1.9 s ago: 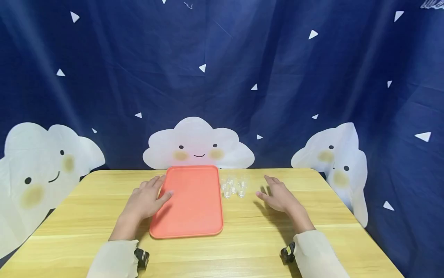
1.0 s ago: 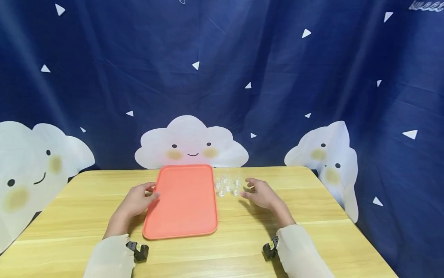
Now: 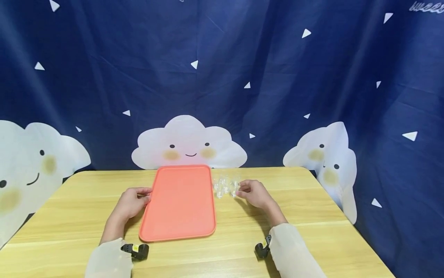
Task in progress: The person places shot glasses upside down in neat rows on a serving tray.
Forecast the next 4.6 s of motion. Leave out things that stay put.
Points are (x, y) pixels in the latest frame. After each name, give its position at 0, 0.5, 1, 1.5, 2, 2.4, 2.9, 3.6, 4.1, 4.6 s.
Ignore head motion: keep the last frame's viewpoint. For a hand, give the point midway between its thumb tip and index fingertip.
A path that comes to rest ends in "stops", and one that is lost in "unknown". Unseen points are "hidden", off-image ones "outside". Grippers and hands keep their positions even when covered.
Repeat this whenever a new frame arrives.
clear shot glass: (234, 189) (234, 189) (233, 189) (235, 188) (231, 179) (218, 175) (199, 176) (178, 182) (176, 183) (172, 182)
right hand: (236, 190) (234, 192) (233, 192) (235, 191) (228, 182) (213, 179) (195, 180) (175, 185) (169, 185) (168, 188)

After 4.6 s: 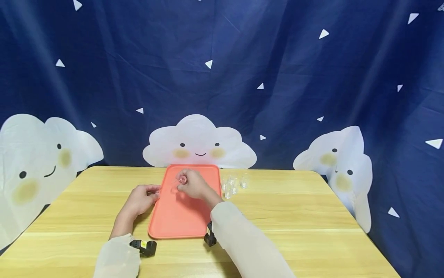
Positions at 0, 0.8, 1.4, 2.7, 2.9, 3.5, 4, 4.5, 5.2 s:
clear shot glass: (182, 181) (177, 185) (173, 186) stops
right hand: (177, 186) (171, 188) (168, 189) (177, 176) (181, 172) (208, 168) (227, 171) (240, 172) (246, 180)

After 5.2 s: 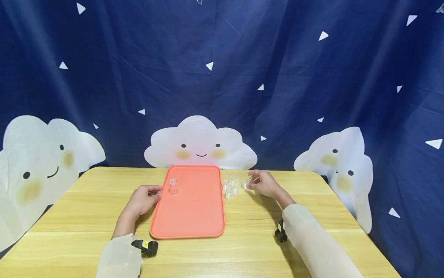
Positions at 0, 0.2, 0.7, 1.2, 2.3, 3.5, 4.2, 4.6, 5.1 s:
clear shot glass: (246, 182) (246, 182) (246, 182) (247, 181) (246, 168) (220, 170) (201, 174) (193, 180) (187, 184)
right hand: (247, 181) (246, 184) (244, 185) (246, 183) (242, 171) (215, 173) (198, 178) (190, 183) (184, 187)

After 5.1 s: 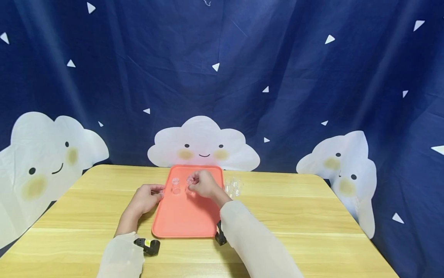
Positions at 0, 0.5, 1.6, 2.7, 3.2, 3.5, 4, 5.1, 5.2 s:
right hand: (187, 187) (184, 187) (198, 174) (223, 176) (237, 179) (244, 181) (244, 186) (239, 191) (238, 191)

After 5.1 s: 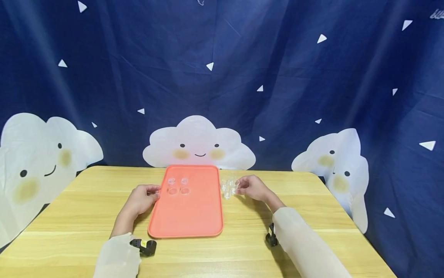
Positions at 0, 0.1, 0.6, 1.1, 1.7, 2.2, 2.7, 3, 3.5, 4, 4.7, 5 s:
clear shot glass: (234, 188) (234, 188) (235, 187) (241, 186) (242, 177) (239, 177) (237, 175) (230, 173) (214, 172) (204, 176) (198, 184) (197, 185)
right hand: (235, 190) (234, 190) (233, 190) (240, 188) (240, 180) (237, 179) (231, 177) (223, 176) (208, 177) (200, 181) (194, 187) (195, 189)

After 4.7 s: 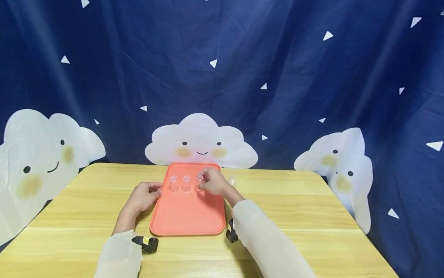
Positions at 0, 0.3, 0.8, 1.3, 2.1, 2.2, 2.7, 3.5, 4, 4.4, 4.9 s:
right hand: (197, 185) (197, 187) (195, 187) (200, 181) (217, 172) (220, 171) (230, 171) (236, 176) (234, 179) stops

